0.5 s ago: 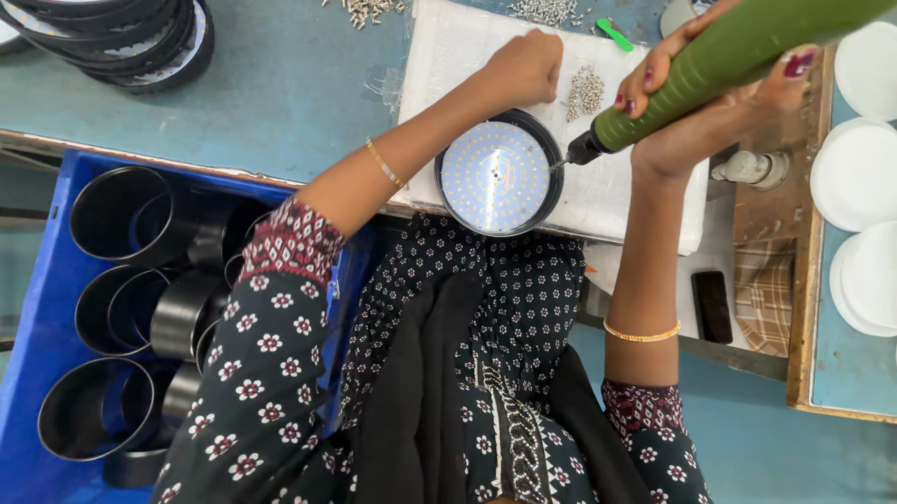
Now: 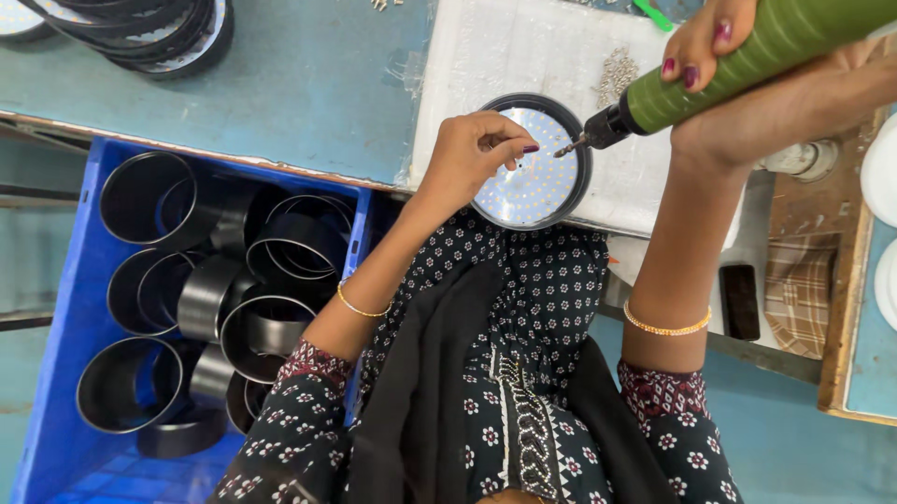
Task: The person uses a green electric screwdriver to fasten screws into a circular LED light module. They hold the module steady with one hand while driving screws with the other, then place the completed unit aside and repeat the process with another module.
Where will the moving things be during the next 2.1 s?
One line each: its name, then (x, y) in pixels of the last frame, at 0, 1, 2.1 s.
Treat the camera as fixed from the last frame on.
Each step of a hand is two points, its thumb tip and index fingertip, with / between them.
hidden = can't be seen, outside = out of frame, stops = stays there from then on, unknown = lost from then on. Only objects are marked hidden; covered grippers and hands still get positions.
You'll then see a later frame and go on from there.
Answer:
green electric screwdriver: (743, 53) (723, 62) (723, 67)
left hand: (528, 144)/(528, 145) (500, 205)/(505, 196) (486, 188)/(487, 185)
right hand: outside/(738, 65) (853, 81)/(720, 35) (862, 98)/(727, 27)

